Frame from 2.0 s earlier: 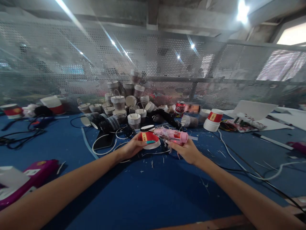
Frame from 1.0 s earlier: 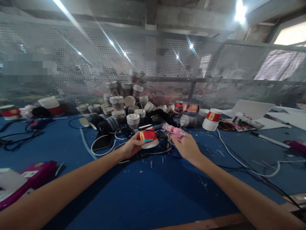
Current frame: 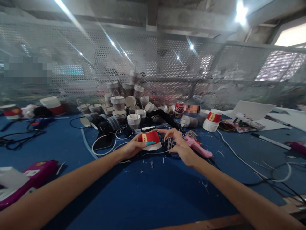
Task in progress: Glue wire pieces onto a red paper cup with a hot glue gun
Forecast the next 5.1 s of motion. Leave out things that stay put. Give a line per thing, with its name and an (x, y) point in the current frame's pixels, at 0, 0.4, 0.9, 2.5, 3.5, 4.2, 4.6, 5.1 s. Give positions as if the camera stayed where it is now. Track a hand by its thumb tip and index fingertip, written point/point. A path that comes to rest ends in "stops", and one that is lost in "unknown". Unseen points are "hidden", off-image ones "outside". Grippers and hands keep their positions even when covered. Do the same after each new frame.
pink hot glue gun: (194, 144) (194, 144) (194, 144) (194, 144) (180, 131) (177, 135) (177, 135) (172, 138)
left hand: (148, 145)/(153, 134) (147, 144)/(153, 133) (148, 149)/(153, 135) (148, 142)/(151, 132) (149, 143)/(151, 132) (148, 139)/(151, 132) (150, 141)/(151, 132) (152, 143)/(151, 134)

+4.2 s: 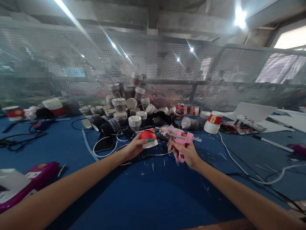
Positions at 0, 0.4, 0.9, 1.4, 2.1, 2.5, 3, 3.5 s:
pink hot glue gun: (179, 137) (179, 138) (174, 140) (172, 143) stops
left hand: (150, 141)/(152, 134) (152, 143)/(152, 134) (154, 145)/(152, 136) stops
right hand: (173, 143)/(173, 146) (171, 143)/(170, 142) (168, 146)/(167, 149) (168, 148)/(165, 153) unknown

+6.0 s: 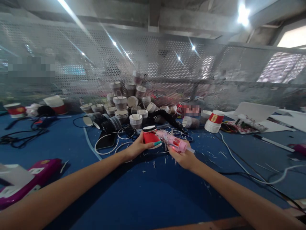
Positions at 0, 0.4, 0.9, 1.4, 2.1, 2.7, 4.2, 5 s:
pink hot glue gun: (174, 141) (175, 140) (177, 138) (176, 140) (174, 141) (177, 134) (194, 145) (194, 145)
left hand: (156, 143)/(153, 133) (156, 144)/(153, 133) (154, 143)/(152, 132) (155, 143)/(153, 133) (155, 142)/(152, 132) (155, 144)/(153, 133) (156, 145)/(153, 132) (154, 149)/(157, 136)

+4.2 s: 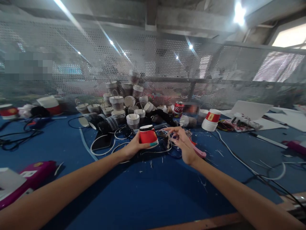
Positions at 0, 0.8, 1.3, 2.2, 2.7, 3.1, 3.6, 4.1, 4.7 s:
pink hot glue gun: (195, 148) (195, 148) (195, 148) (195, 148) (183, 138) (183, 141) (179, 130) (175, 136) (173, 137)
left hand: (153, 145)/(150, 132) (151, 149)/(154, 136) (149, 148)/(152, 134) (150, 150)/(155, 136) (151, 143)/(148, 129) (149, 142)/(147, 130) (148, 142)/(150, 132) (148, 145)/(150, 135) (148, 145)/(151, 136)
right hand: (172, 140)/(168, 136) (163, 151)/(159, 145) (167, 146)/(164, 143) (165, 151)/(161, 145) (181, 139)/(185, 134) (185, 147)/(186, 140) (175, 132)/(173, 141) (173, 139)/(169, 148) (169, 142)/(164, 143)

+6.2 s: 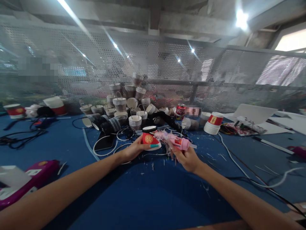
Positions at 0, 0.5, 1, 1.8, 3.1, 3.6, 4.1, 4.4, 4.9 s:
pink hot glue gun: (175, 141) (177, 136) (179, 142) (179, 146) (179, 146) (179, 146) (180, 142) (180, 141) (184, 134)
right hand: (171, 146)/(164, 146) (173, 139)/(168, 139) (179, 146)/(180, 137) (175, 143)/(170, 137) (177, 140)/(174, 137) (171, 148)/(167, 146) (178, 148)/(183, 139) (180, 147)/(182, 143) (179, 138)/(178, 144)

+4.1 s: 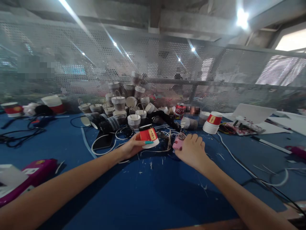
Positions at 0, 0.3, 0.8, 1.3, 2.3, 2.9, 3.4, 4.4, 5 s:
pink hot glue gun: (179, 142) (179, 141) (182, 134) (177, 139) (175, 139) (177, 136) (182, 142) (189, 145) (189, 145)
right hand: (176, 147)/(182, 139) (179, 146)/(181, 142) (177, 137)/(176, 144) (173, 144)/(169, 147) (172, 146)/(172, 150) (174, 142)/(174, 149) (182, 145)/(184, 137) (175, 159)/(168, 150) (174, 153)/(168, 143)

